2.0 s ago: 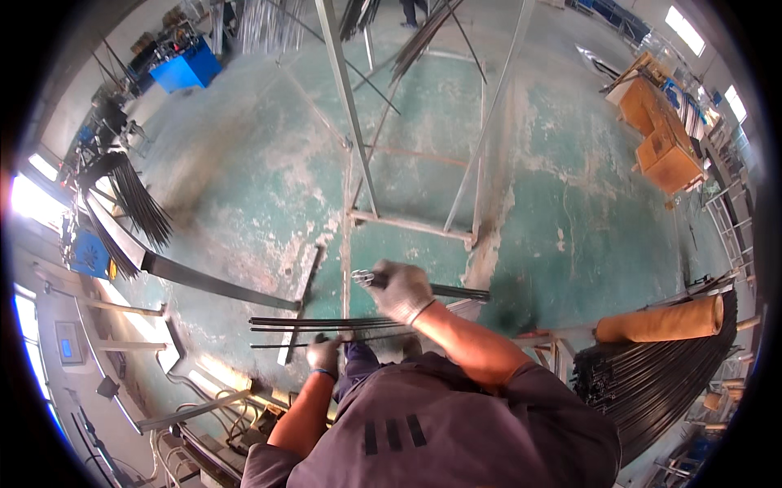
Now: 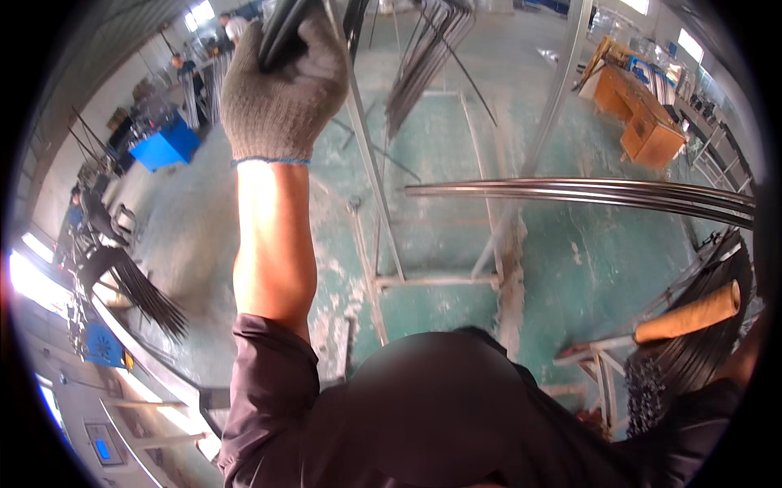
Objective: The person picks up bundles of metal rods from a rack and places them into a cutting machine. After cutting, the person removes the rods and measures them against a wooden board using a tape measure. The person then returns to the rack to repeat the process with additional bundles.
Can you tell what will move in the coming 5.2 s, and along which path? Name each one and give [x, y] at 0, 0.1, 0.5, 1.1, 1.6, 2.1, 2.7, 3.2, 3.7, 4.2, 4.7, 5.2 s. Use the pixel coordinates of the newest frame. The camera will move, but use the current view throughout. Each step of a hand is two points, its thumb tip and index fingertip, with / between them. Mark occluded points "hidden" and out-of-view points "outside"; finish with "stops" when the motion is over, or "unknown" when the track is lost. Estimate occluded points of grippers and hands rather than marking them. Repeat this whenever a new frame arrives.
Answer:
bundle of bent metal rods: [586, 193] [590, 179] [574, 59] [280, 52] [324, 75] hidden hidden hidden hidden hidden hidden hidden
left hand: [253, 20]/outside [247, 4]/outside [250, 53]/[256, 47] [293, 175]/[318, 175] [334, 290]/[349, 287] [415, 423]/[419, 418] [547, 462]/[542, 458] [652, 408]/[648, 407] [663, 367]/[659, 369] [663, 352]/[659, 354] [666, 359]/[661, 361] [669, 369]/[663, 373]

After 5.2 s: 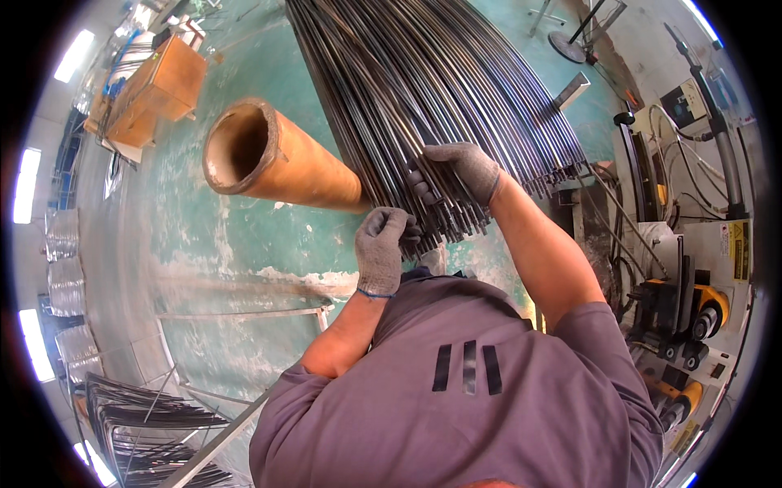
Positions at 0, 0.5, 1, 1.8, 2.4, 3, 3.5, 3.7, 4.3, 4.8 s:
bundle of straight metal rods: [367, 76] [380, 40] [472, 188] [649, 338] [677, 312] [678, 301] [675, 303] [672, 302] [674, 293] [667, 284]
left hand: [399, 211]/[406, 219] [426, 138]/[442, 147] [477, 143]/[479, 150] [691, 294]/[688, 292] [692, 197]/[690, 210] [677, 159]/[675, 169] [677, 178]/[678, 188] [674, 167]/[676, 176] [681, 194]/[679, 201] [677, 179]/[673, 194]
right hand: [427, 146]/[413, 166] [500, 213]/[510, 242] [537, 383]/[548, 389] [610, 411]/[610, 408] [656, 390]/[652, 391] [668, 384]/[663, 383] [667, 392]/[663, 391] [667, 388]/[664, 385] [662, 386]/[660, 382] [644, 382]/[645, 379]

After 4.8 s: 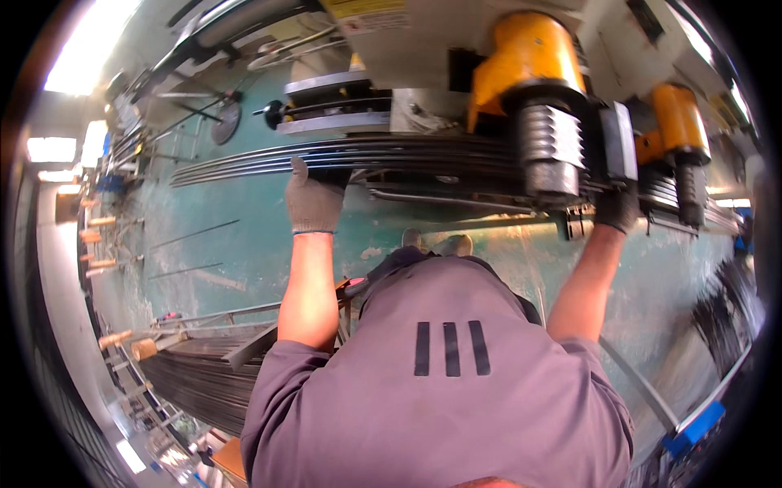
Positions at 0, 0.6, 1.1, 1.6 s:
bundle of straight metal rods: [470, 159] [381, 149] [362, 151] [357, 151]
left hand: [296, 158]/[326, 144] [187, 173]/[198, 162] [184, 168]/[190, 163] [188, 170]/[187, 166]
right hand: [617, 176]/[615, 170] [597, 252]/[600, 245] [564, 273]/[562, 270] [538, 266]/[542, 268]

